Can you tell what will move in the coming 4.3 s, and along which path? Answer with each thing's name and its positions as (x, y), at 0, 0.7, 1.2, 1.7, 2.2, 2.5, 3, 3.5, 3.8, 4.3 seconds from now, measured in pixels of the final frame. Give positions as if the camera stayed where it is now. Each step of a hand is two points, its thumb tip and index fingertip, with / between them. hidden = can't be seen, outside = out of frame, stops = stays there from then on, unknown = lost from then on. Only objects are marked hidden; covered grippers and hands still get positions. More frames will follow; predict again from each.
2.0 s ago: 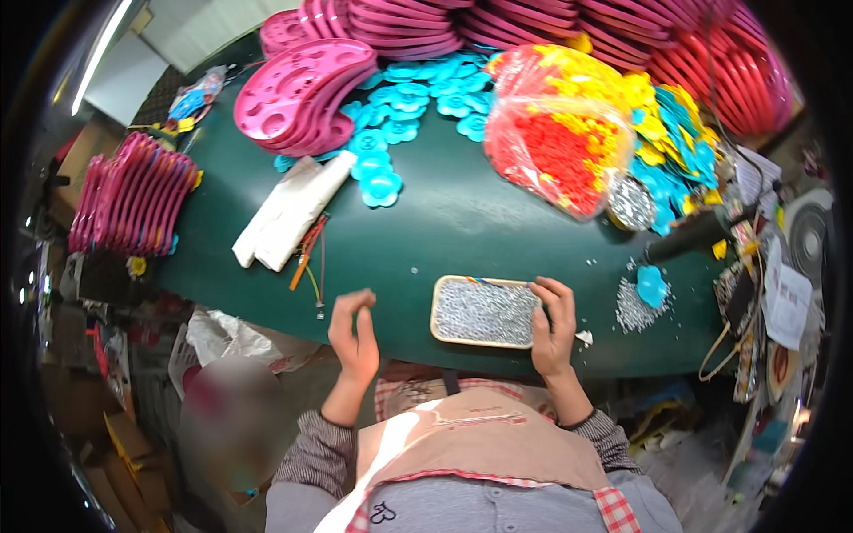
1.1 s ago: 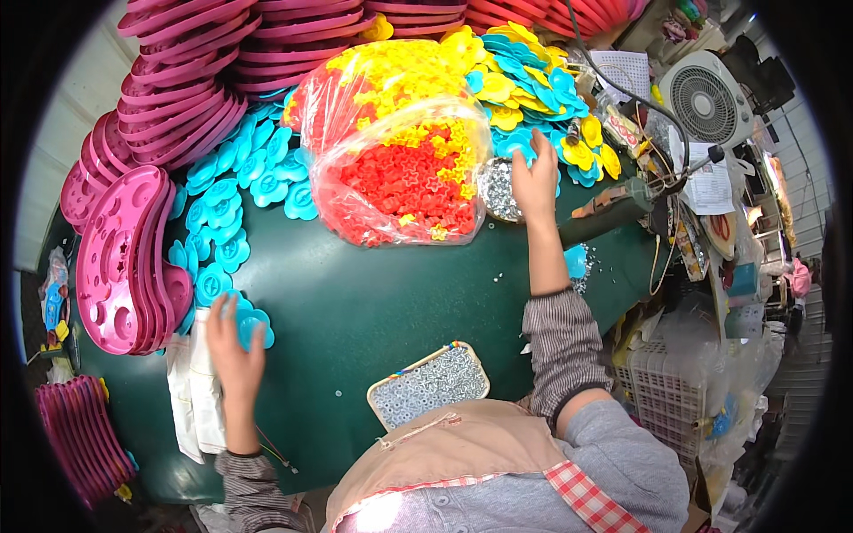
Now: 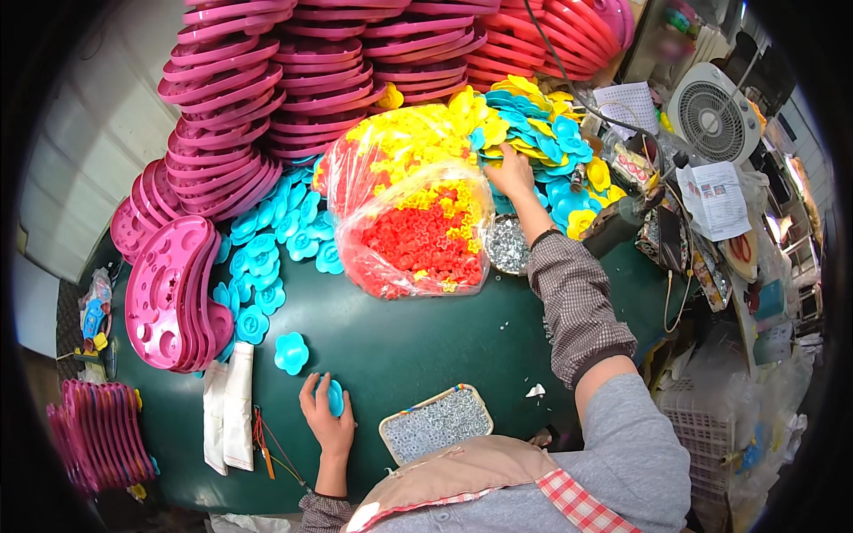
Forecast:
pink plastic toy panel: (164, 289) (164, 289) (156, 281) (326, 298) (392, 350) (392, 350) (388, 342) (388, 326) (390, 347) (393, 343)
blue plastic flower: (332, 397) (350, 406) (344, 405) (344, 405) hidden hidden hidden hidden hidden hidden
yellow plastic flower: hidden (470, 343) (456, 362) (461, 365) hidden hidden hidden hidden hidden hidden
left hand: (340, 395)/(327, 376) (352, 397)/(326, 371) (143, 343)/(143, 347) (231, 396)/(226, 379) (298, 390)/(295, 373) (299, 392)/(296, 375) (295, 378)/(298, 368) (328, 387)/(307, 357) (334, 406)/(317, 382) (331, 397)/(301, 373)
right hand: (484, 169)/(500, 144) (473, 358)/(467, 340) (465, 349)/(461, 322) (495, 317)/(472, 287) (480, 353)/(485, 306) (481, 355)/(486, 306) (477, 345)/(481, 297) (487, 327)/(492, 282) (489, 342)/(489, 295) (485, 342)/(491, 290)

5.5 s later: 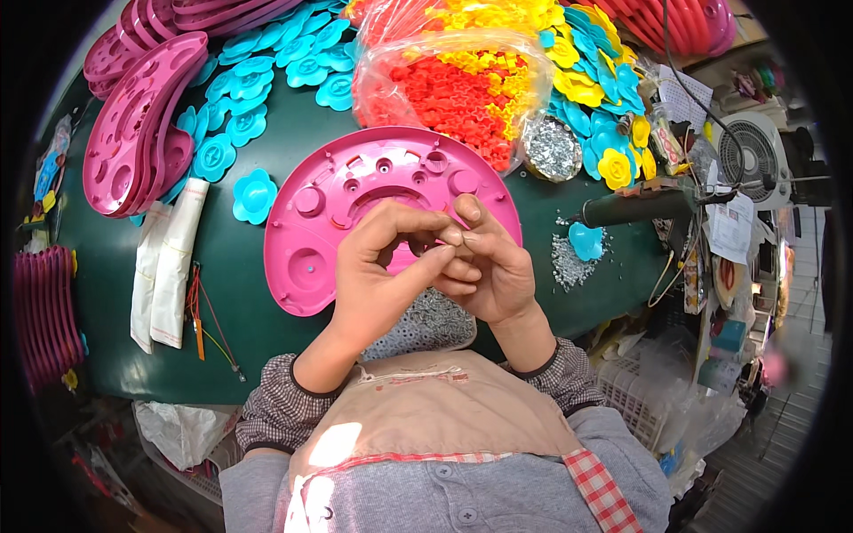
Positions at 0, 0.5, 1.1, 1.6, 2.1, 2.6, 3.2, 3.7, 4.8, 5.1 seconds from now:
red star button: hidden hidden hidden hidden hidden hidden (378, 244) (392, 236) (409, 241) (409, 241)
yellow star button: hidden hidden hidden hidden hidden (485, 107) (408, 232) hidden (432, 237) (432, 237)
left hand: (446, 254)/(443, 222) (443, 258)/(439, 230) (432, 253)/(425, 232) (430, 280)/(422, 252) (417, 257)/(418, 238) (400, 241)/(409, 224) (377, 251)/(376, 233) (375, 245)/(377, 237) (384, 306)/(381, 295) (389, 341)/(387, 334)
right hand: (468, 238)/(471, 211) (464, 240)/(465, 216) (450, 243)/(447, 230) (500, 134)/(503, 112) (502, 122)/(506, 110) (484, 117)/(487, 104) (424, 238)/(409, 226) (407, 240)/(404, 224) (413, 312)/(416, 304) (418, 313)/(418, 304)

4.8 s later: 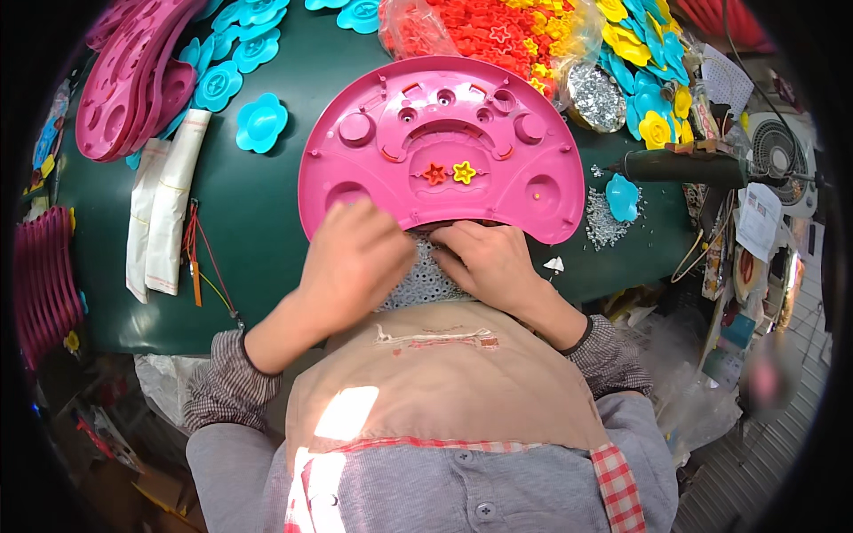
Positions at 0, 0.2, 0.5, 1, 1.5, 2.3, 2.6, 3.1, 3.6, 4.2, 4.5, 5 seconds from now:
dark green electric screwdriver: (685, 169) (685, 169) (685, 169) (685, 169) (685, 169) (685, 169) (685, 169) (685, 169) (685, 169) (696, 193) (703, 231) (721, 266)
left hand: (404, 246)/(401, 233) (406, 286)/(404, 279) (406, 288)/(407, 280) (421, 290)/(429, 279) (419, 208)/(422, 195) (424, 181)/(423, 173) (428, 178)/(427, 170) (425, 176)/(427, 168) (415, 172)/(415, 165) (412, 174)/(409, 165) (415, 172)/(415, 161) (588, 212)/(596, 190)
right hand: (434, 255)/(439, 247) (440, 257)/(440, 247) (435, 262)/(436, 252) (476, 178)/(479, 170) (479, 171)/(481, 165) (472, 172)/(477, 165) (471, 173)/(477, 165) (485, 176)/(485, 153) (665, 191)/(700, 183) (645, 165)/(667, 144) (671, 202)/(690, 177) (704, 247)/(730, 216)

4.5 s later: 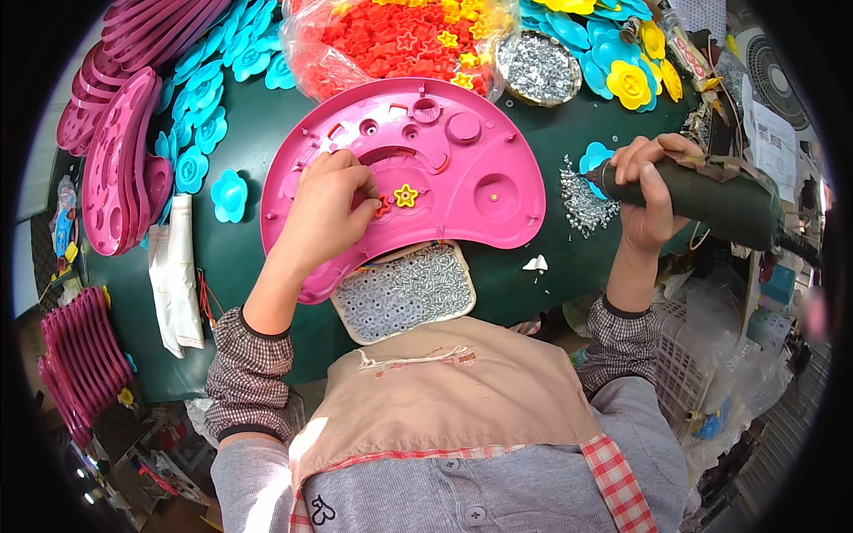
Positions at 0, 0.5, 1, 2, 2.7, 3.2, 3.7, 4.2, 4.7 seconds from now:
dark green electric screwdriver: (693, 195) (720, 240) (732, 242) (695, 286) (620, 231) (597, 271) (390, 306) (315, 253) (308, 236)
left hand: (369, 205)/(367, 194) (556, 201)/(560, 174) (566, 182)/(566, 171) (516, 198)/(512, 187) (472, 239)/(468, 227) (453, 238)/(448, 193) (386, 264)/(307, 224) (371, 273)/(270, 223) (367, 269)/(275, 223)
right hand: (645, 167)/(663, 129) (693, 218)/(722, 168) (710, 234)/(738, 180) (658, 262)/(701, 190) (526, 207)/(561, 178) (583, 274)/(609, 180) (441, 291)/(414, 187) (303, 263)/(293, 206) (281, 261)/(281, 219)

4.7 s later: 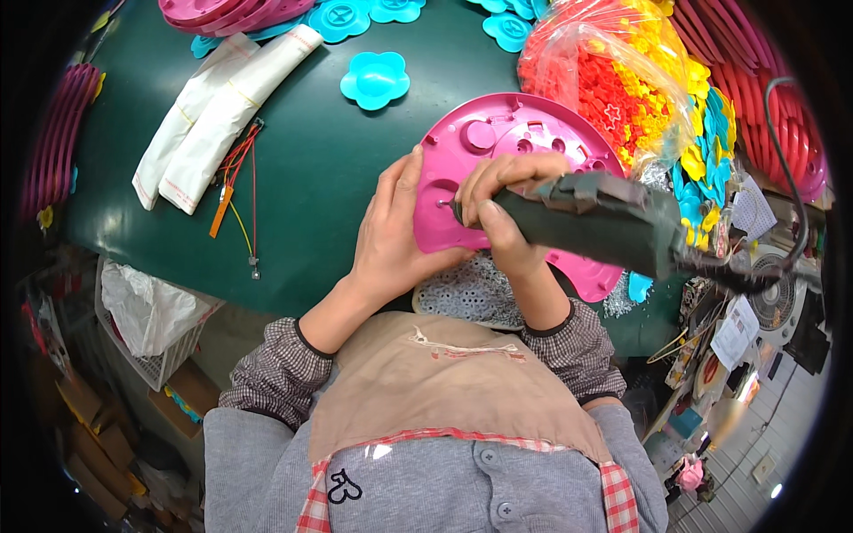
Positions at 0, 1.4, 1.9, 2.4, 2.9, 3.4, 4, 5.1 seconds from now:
dark green electric screwdriver: (573, 220) (676, 368) (678, 363) (666, 355) (679, 323) (679, 338) (690, 337) (680, 303)
orange circuit board with wires: (221, 211) (221, 211) (221, 211) (221, 211) (218, 202) (246, 79) (567, 188) (548, 227)
left hand: (460, 246)/(419, 144) (509, 295)/(551, 266) (513, 293)/(551, 272) (515, 286)/(547, 268) (218, 206)/(209, 201) (243, 90)/(246, 56) (526, 185)/(561, 158) (533, 230)/(546, 209)
right hand: (468, 199)/(508, 167) (631, 372)/(680, 336) (649, 371)/(691, 329) (646, 357)/(678, 309) (653, 305)/(685, 268) (659, 319)/(693, 285) (665, 310)/(696, 291) (640, 282)/(670, 253)

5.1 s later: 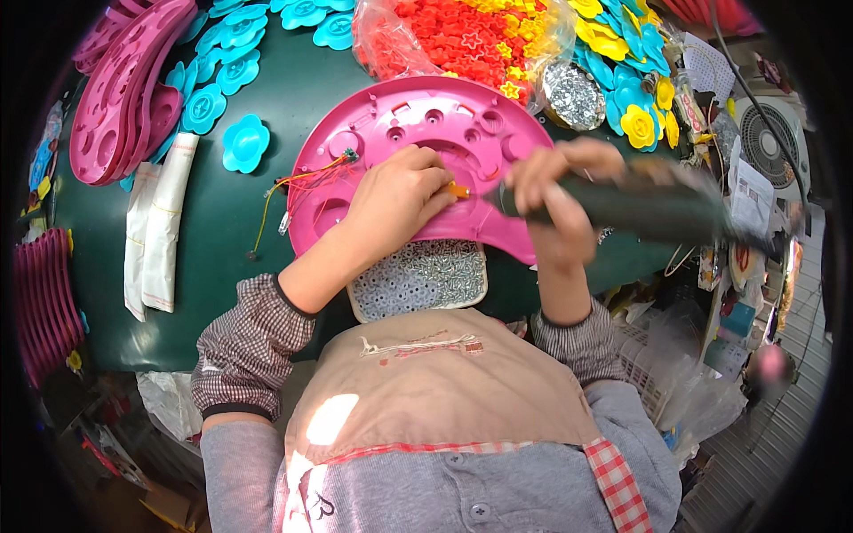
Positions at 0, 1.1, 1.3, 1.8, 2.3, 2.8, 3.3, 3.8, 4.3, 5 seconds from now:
dark green electric screwdriver: (620, 207) (637, 287) (638, 289) (646, 282) (647, 275) (603, 192) (576, 154) (615, 284) (619, 284) (609, 257)
orange circuit board with wires: (450, 191) (438, 164) (438, 164) (438, 164) (438, 164) (435, 170) stops
left hand: (447, 199)/(449, 173) (462, 271)/(466, 255) (465, 273)/(466, 256) (459, 267)/(457, 253) (466, 265)/(466, 242) (406, 180)/(402, 167) (410, 185)/(407, 172) (447, 274)/(445, 260) (449, 264)/(448, 250) (444, 272)/(442, 253)
right hand: (552, 205)/(575, 152) (602, 307)/(638, 248) (612, 319)/(642, 257) (624, 315)/(658, 247) (614, 298)/(647, 231) (514, 173)/(541, 120) (502, 148)/(517, 105) (540, 300)/(577, 238) (560, 308)/(606, 234) (578, 287)/(605, 203)

